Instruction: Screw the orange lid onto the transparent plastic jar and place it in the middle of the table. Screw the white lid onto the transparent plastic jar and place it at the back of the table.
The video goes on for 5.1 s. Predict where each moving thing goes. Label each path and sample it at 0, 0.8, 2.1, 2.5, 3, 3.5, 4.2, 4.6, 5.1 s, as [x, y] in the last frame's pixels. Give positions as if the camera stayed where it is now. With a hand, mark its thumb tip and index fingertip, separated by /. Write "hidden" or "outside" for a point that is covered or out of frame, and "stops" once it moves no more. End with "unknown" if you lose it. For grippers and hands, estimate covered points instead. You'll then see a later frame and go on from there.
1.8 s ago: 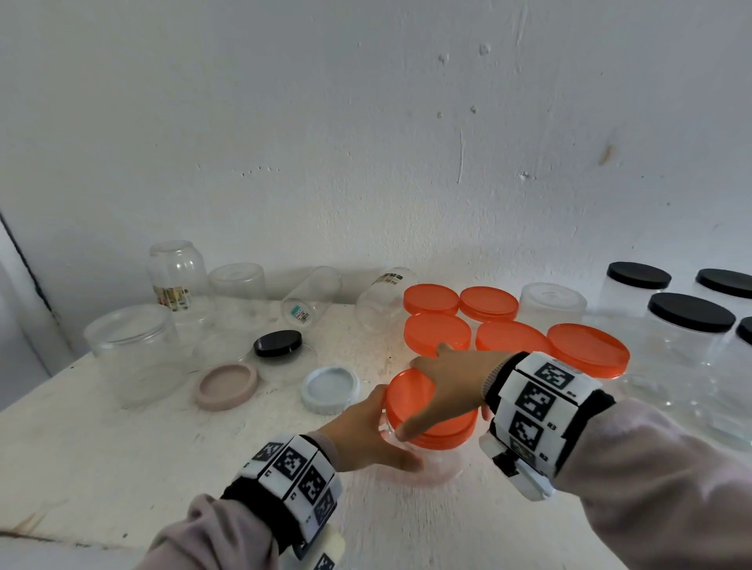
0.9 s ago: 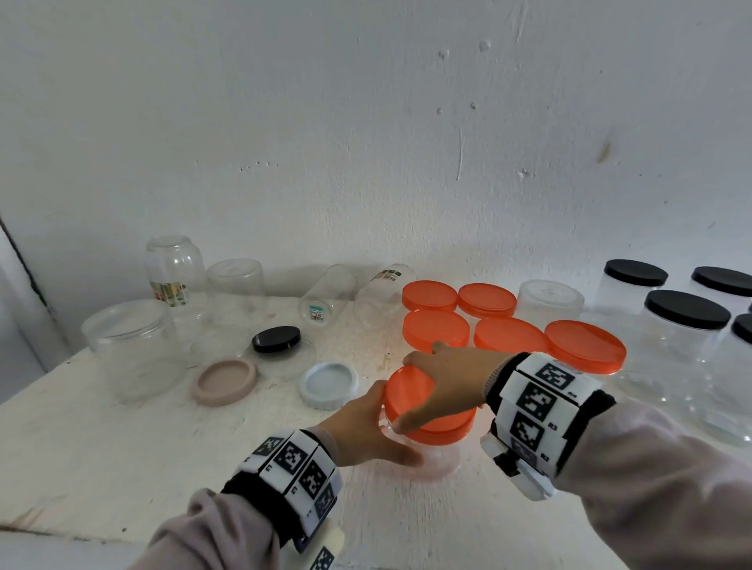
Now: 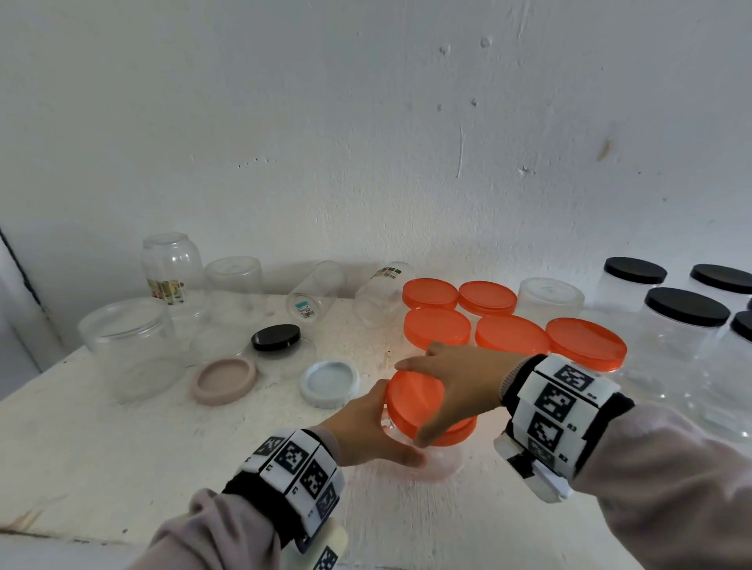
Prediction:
orange lid: [430, 407] [430, 406] [426, 408] [423, 407] [422, 401] [393, 394] [334, 317] [346, 313] [346, 313]
short wide clear jar: [430, 457] [432, 456] [431, 460] [431, 462] [429, 458] [385, 407] [339, 355] [348, 356] [348, 356]
white lid: [329, 383] [329, 383] [329, 383] [329, 383] [329, 383] [342, 379] [267, 351] [266, 336] [260, 325]
tall clear jar with dark label: [382, 295] [382, 295] [382, 295] [382, 295] [382, 295] [382, 295] [382, 295] [387, 279] [387, 287]
left hand: [426, 460]/[406, 383] [430, 459]/[406, 383] [428, 461]/[407, 383] [426, 463]/[407, 385] [410, 454]/[406, 383] [349, 409]/[345, 356] [293, 363]/[285, 328] [294, 348]/[286, 318] [283, 342]/[281, 316]
right hand: [411, 446]/[391, 364] [406, 440]/[399, 362] [397, 435]/[401, 362] [392, 427]/[405, 359] [394, 431]/[406, 359] [368, 425]/[376, 346] [308, 320]/[337, 289] [356, 285]/[367, 273] [371, 302]/[366, 282]

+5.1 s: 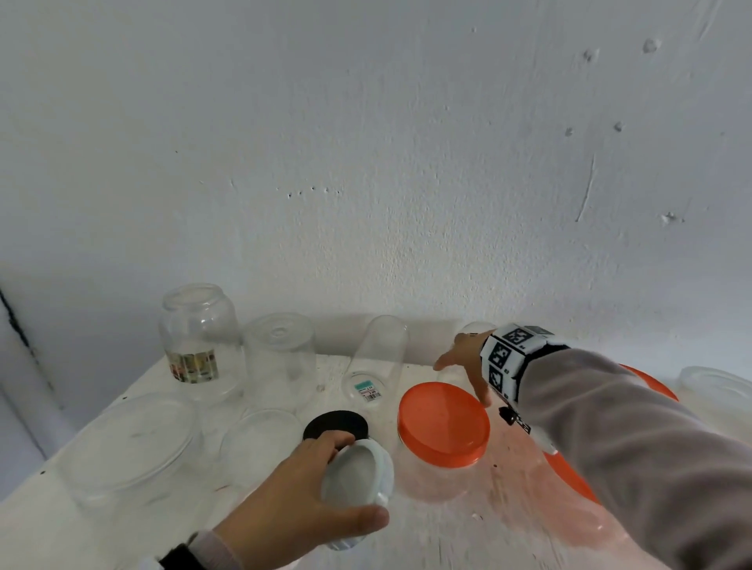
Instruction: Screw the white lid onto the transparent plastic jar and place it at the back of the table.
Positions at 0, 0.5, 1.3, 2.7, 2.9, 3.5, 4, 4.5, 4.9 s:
white lid: [357, 485] [364, 478] [458, 512] [571, 563] [584, 563] outside outside outside outside
tall clear jar with dark label: [469, 356] [456, 367] [505, 305] [559, 552] [540, 534] [568, 538] [596, 568] outside outside
left hand: [395, 519]/[367, 439] [399, 513]/[372, 430] [496, 529]/[437, 439] [615, 551]/[498, 453] [627, 552]/[508, 452] outside/[556, 446] outside/[606, 442] outside/[645, 444] outside/[633, 447]
right hand: [461, 387]/[446, 352] [462, 387]/[436, 355] [514, 348]/[533, 257] outside outside outside/[624, 546] outside/[650, 565] outside/[590, 501] outside/[592, 497]

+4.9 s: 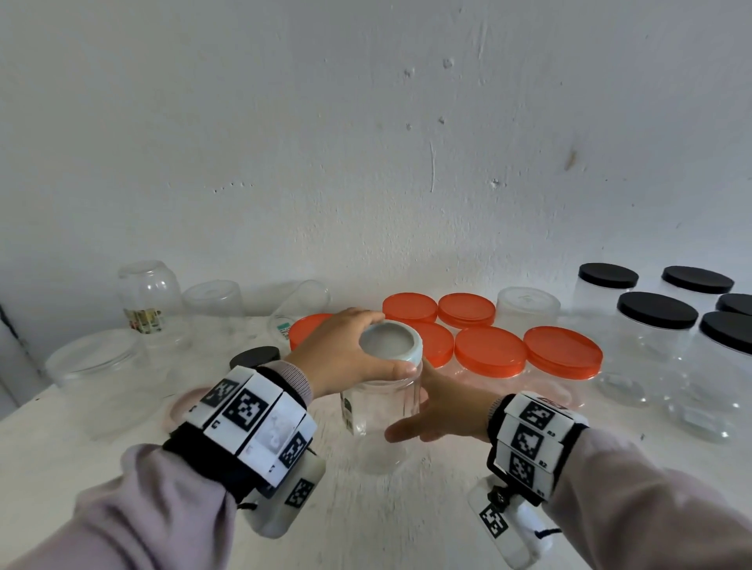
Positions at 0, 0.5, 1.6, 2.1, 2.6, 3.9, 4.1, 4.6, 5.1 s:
white lid: [390, 344] [378, 346] [376, 352] [377, 353] [378, 354] [377, 355] [376, 356] [372, 354] [369, 351]
tall clear jar with dark label: [381, 415] [380, 413] [378, 419] [379, 420] [379, 420] [379, 420] [380, 419] [374, 420] [364, 413]
left hand: [417, 367]/[387, 308] [391, 416]/[373, 339] [392, 415]/[380, 347] [394, 415]/[375, 345] [394, 416]/[377, 347] [394, 416]/[374, 348] [396, 415]/[371, 344] [396, 414]/[370, 345] [343, 408]/[336, 342]
right hand: [382, 439]/[386, 351] [378, 366]/[368, 297] [374, 391]/[335, 334] [353, 389]/[332, 333] [351, 381]/[337, 333] [342, 375]/[345, 328] [344, 372]/[346, 327] [343, 369]/[349, 321] [343, 372]/[352, 319]

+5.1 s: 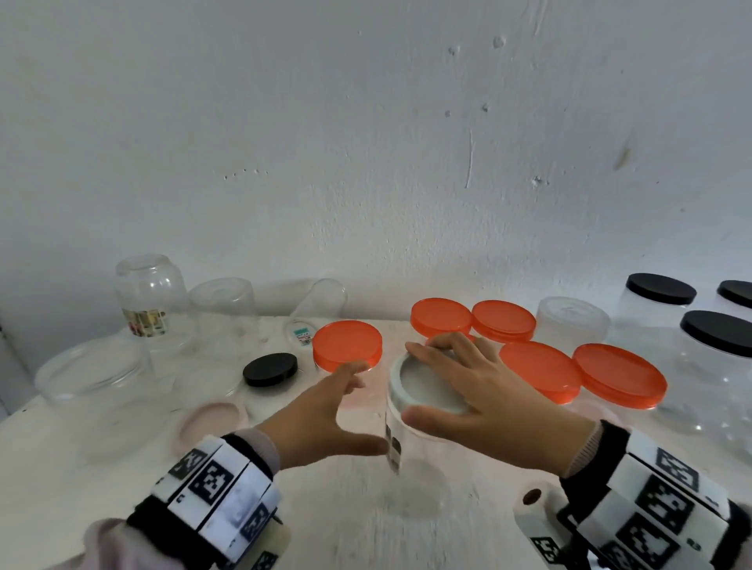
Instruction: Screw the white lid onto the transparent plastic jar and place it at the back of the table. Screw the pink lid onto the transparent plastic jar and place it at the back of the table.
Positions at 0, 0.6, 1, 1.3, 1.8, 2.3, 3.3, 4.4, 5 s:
white lid: [430, 385] [424, 385] [404, 217] [368, 250] [376, 262] stops
tall clear jar with dark label: [421, 456] [414, 452] [394, 274] [378, 287] [380, 294] [381, 300] stops
clear lid: [276, 397] [280, 394] [282, 393] [285, 390] [287, 390] [276, 387] [309, 344] [248, 351] [202, 375]
plain clear jar: [571, 323] [571, 323] hidden hidden hidden hidden [563, 303] [346, 391] [295, 410]
left hand: [388, 443]/[372, 360] [284, 400]/[280, 384] [299, 409]/[285, 373] [305, 417]/[282, 371] [300, 409]/[272, 358] [299, 395]/[266, 351] [317, 343]/[272, 343] [239, 341]/[244, 336] [199, 367]/[209, 347]
right hand: [408, 416]/[400, 340] [405, 427]/[387, 338] [371, 227]/[384, 187] [354, 271]/[361, 233] [367, 278]/[377, 256] [469, 279]/[480, 253] [559, 323]/[555, 272] [360, 398]/[389, 372] [296, 451]/[334, 393]

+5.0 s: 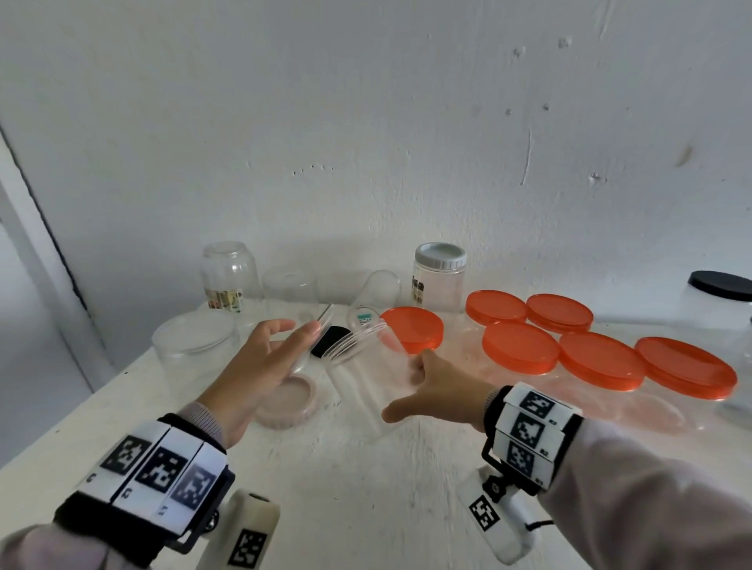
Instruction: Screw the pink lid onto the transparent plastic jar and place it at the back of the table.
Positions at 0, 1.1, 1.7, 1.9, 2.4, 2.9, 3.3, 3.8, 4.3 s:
clear lid: [313, 336] [397, 370] [397, 375] [390, 375] [382, 381] stops
plain clear jar: [376, 378] [392, 428] [392, 434] [386, 434] stops
left hand: [321, 324]/[303, 318] [423, 399]/[388, 324] [424, 414]/[383, 324] [405, 425]/[356, 321] [390, 439]/[374, 364] stops
right hand: [378, 415]/[404, 369] [389, 448]/[401, 362] [393, 459]/[403, 365] [410, 439]/[412, 345] [387, 416]/[348, 348] [357, 416]/[357, 340] [352, 403]/[360, 349] [351, 399]/[369, 350] [352, 403]/[367, 347]

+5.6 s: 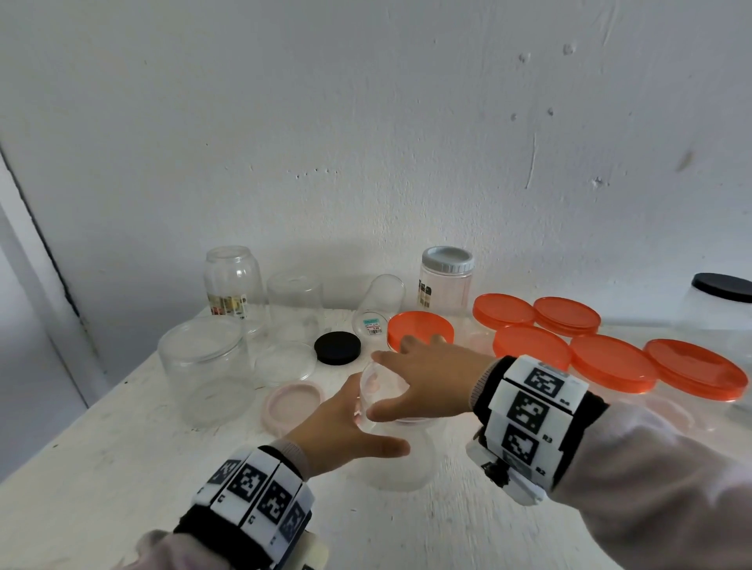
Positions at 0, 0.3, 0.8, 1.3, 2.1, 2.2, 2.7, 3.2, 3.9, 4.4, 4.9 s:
clear lid: [401, 387] [399, 389] [401, 386] [453, 354] [467, 342] [465, 341] [477, 340] stops
plain clear jar: [399, 444] [401, 446] [403, 444] [457, 403] [466, 387] [464, 386] hidden hidden [476, 378] stops
clear lid: [284, 362] [284, 362] [284, 362] [288, 358] [294, 353] [294, 351] [294, 332] [244, 273] [223, 277] [245, 297] [283, 325]
plain clear jar: [296, 307] [296, 307] [296, 307] [296, 307] [296, 307] [296, 307] [296, 307] [305, 303] [317, 299] [342, 325] [362, 398]
left hand: [412, 450]/[386, 369] [412, 450]/[386, 368] [411, 445]/[391, 366] [345, 368]/[327, 334] [320, 367]/[287, 334] [317, 364]/[286, 332] [317, 344]/[280, 313] [255, 278]/[245, 252] [235, 278]/[228, 255] [262, 291]/[244, 267] [296, 322]/[274, 290]
right hand: [365, 415]/[369, 354] [363, 412]/[372, 353] [387, 421]/[384, 348] [443, 377]/[438, 324] [448, 360]/[450, 306] [439, 359]/[442, 302] [333, 326]/[341, 289] [278, 300]/[312, 264] [284, 318]/[322, 272] [309, 355]/[344, 285] [361, 409]/[385, 350]

